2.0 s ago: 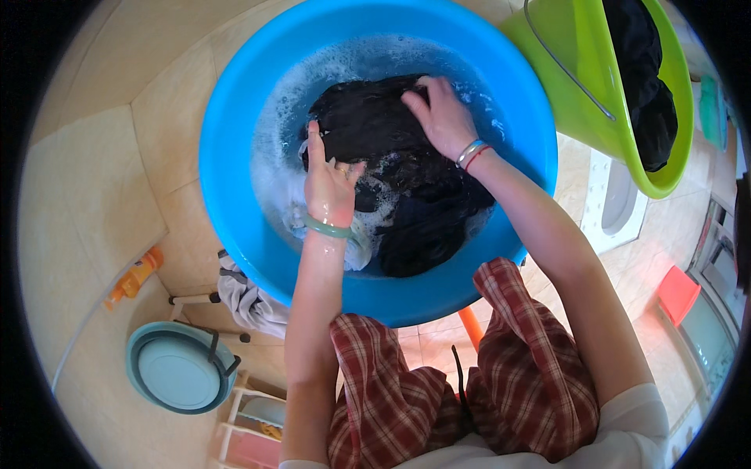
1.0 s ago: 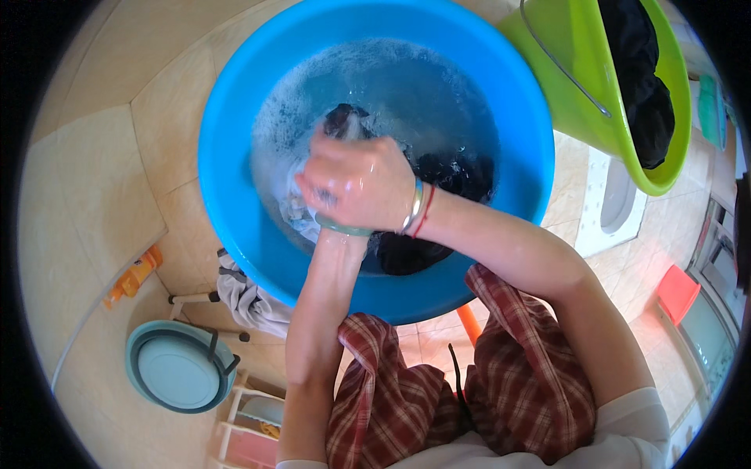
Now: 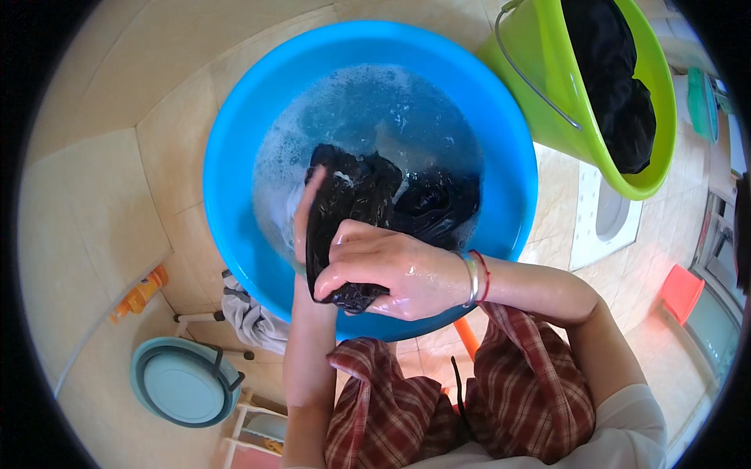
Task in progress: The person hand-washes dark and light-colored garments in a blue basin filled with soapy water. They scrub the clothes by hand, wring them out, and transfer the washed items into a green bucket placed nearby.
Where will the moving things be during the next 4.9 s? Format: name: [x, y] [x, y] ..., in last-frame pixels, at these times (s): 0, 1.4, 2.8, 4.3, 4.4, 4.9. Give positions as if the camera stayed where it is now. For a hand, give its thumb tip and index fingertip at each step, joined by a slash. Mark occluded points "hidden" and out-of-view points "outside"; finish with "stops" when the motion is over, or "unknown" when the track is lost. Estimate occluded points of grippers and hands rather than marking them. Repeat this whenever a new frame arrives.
dark brown garment: [350, 211] [388, 220] [397, 278] [391, 212] [396, 198] [641, 101]
left hand: [299, 190]/[336, 166] [409, 229]/[388, 219] [429, 330]/[438, 321] [308, 196]/[352, 179] [305, 188]/[354, 157] [667, 85]/[565, 1]
right hand: [344, 306]/[319, 291] [393, 166]/[362, 178] [343, 255]/[358, 276] [421, 195]/[405, 146] [441, 180]/[429, 125] [687, 114]/[649, 64]

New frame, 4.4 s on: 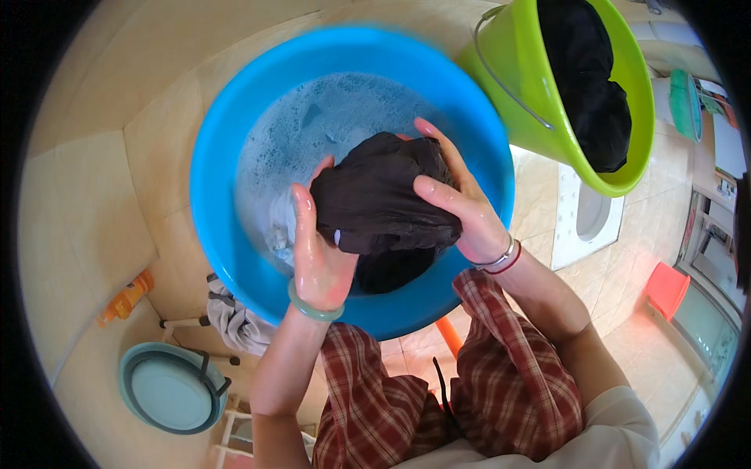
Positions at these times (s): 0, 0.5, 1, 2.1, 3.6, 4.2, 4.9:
dark brown garment: [381, 197] [607, 102] [580, 79] stops
white garment with blue print: [278, 223] [278, 223] [278, 223] [326, 251] [321, 261] stops
black garment with white lace: [397, 267] [397, 267] [397, 267] [397, 267] [288, 235] [410, 199] [396, 200]
left hand: [296, 186]/[342, 159] [628, 84]/[540, 13] [549, 79]/[537, 49] [301, 218]/[286, 202] [193, 246]/[208, 205] [327, 204]/[315, 175] [321, 208]/[305, 172]
right hand: [423, 180]/[413, 129] [662, 113]/[625, 68] [592, 116]/[615, 91] [413, 200]/[423, 201] [367, 231]/[360, 205] [467, 148]/[416, 143] [449, 188]/[407, 177]

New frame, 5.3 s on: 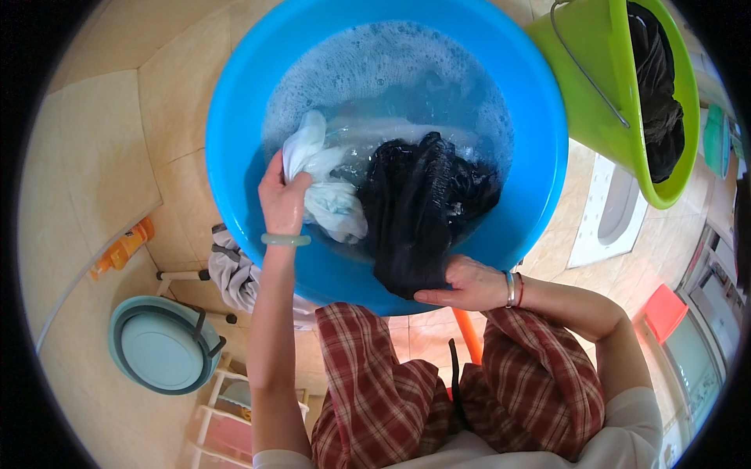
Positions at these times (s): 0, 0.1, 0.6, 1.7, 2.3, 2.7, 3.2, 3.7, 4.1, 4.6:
white garment with blue print: [323, 188] [314, 177] [313, 163] [323, 125] [325, 138] [348, 142] [365, 123] [353, 118] [334, 116] [356, 138]
left hand: [305, 176]/[295, 146] [301, 186]/[291, 150] [271, 225]/[252, 141] [281, 190]/[292, 174] [319, 158]/[283, 129] [320, 119]/[342, 101] [336, 123]/[360, 106] [304, 133]/[306, 114] [306, 124]/[330, 110] [318, 121]/[342, 101]
right hand: [419, 301]/[411, 280] [422, 297]/[422, 274] [377, 157]/[376, 122] [505, 119]/[508, 105] [381, 114]/[361, 96] [340, 232]/[344, 210] [308, 186]/[326, 191] [381, 94]/[394, 82] [340, 163]/[346, 155] [287, 218]/[306, 213]

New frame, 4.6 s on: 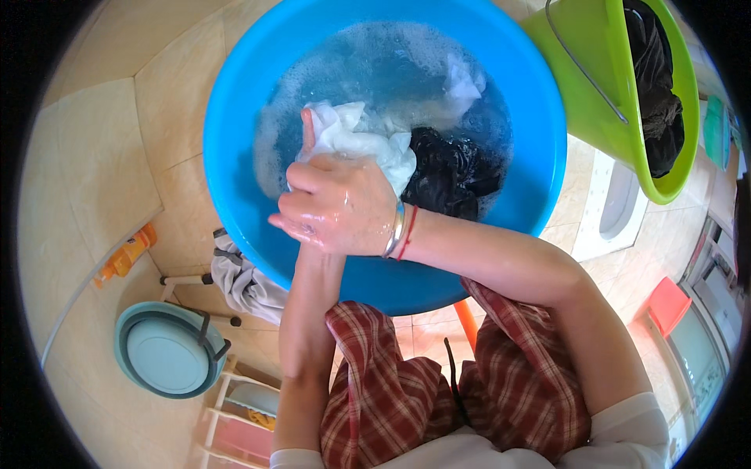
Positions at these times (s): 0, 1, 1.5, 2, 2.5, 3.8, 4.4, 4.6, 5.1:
white garment with blue print: [358, 141] [335, 124] [343, 155] [364, 148] [348, 134] [344, 132] [342, 160] [336, 152] [349, 181]
left hand: [321, 123]/[345, 102] [315, 126]/[333, 112] [281, 129]/[323, 107] [320, 127]/[343, 114] [305, 128]/[310, 114] [299, 131]/[306, 119] [267, 131]/[304, 102] [261, 130]/[302, 112] [302, 139]/[332, 125]
right hand: [291, 219]/[311, 214] [353, 157]/[352, 153] [291, 245]/[301, 242] [357, 94]/[370, 96] [359, 129]/[355, 122] [377, 105]/[375, 84] [310, 269]/[314, 262] [286, 255]/[300, 248] [330, 132]/[343, 131]

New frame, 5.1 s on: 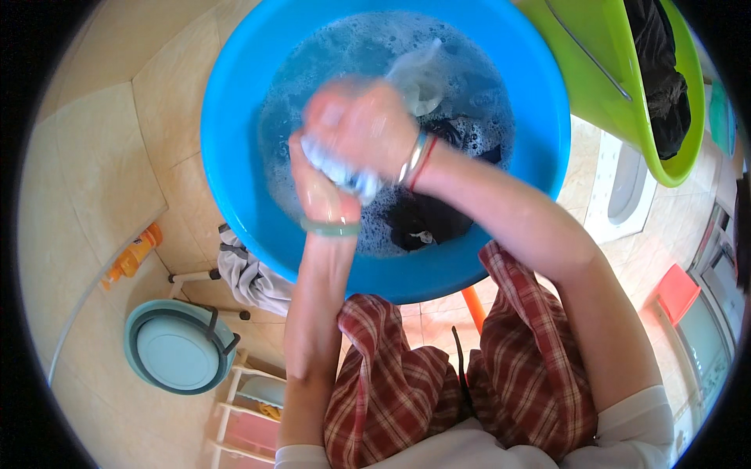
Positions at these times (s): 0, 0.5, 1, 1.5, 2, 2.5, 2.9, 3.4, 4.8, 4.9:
white garment with blue print: [343, 170] [358, 104] [359, 121] [255, 181] [296, 132] [315, 116] [233, 174] [227, 242] [313, 157] [316, 153]
left hand: [293, 131]/[323, 115] [279, 126]/[256, 104] [298, 151]/[279, 124] [142, 195]/[149, 179] [106, 216]/[117, 220] [247, 162]/[228, 137] [136, 253]/[124, 200] [130, 337]/[106, 309] [262, 197]/[272, 184] [280, 187]/[282, 172]
right hand: [319, 122]/[334, 120] [456, 64]/[451, 49] [437, 59]/[426, 58] [344, 182]/[351, 136] [409, 50]/[409, 46] [395, 62]/[377, 73] [346, 110]/[323, 55] [331, 132]/[333, 111] [379, 119]/[371, 105] [375, 118]/[368, 101]

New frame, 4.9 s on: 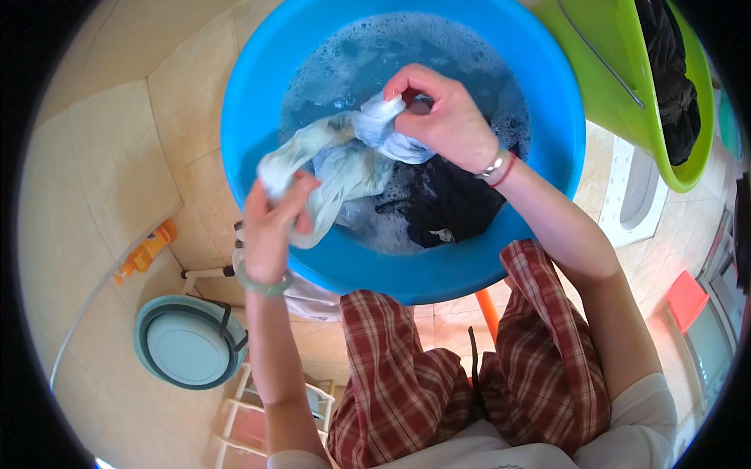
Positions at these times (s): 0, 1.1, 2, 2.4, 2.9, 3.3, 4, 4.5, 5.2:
white garment with blue print: [340, 152] [343, 108] [325, 149] [378, 130] [359, 133] [357, 138] [378, 129] [360, 131] [339, 125]
left hand: [303, 185]/[305, 170] [308, 97]/[343, 81] [336, 113]/[349, 101] [323, 113]/[338, 97] [321, 105]/[355, 93] [286, 115]/[316, 104] [320, 113]/[346, 95] [322, 107]/[345, 92] [331, 122]/[337, 114]
right hand: [399, 120]/[392, 103] [367, 146]/[362, 132] [327, 143]/[340, 139] [399, 88]/[398, 52] [359, 202]/[346, 197] [299, 230]/[314, 226] [404, 68]/[409, 53] [348, 200]/[342, 194] [300, 179]/[316, 180]

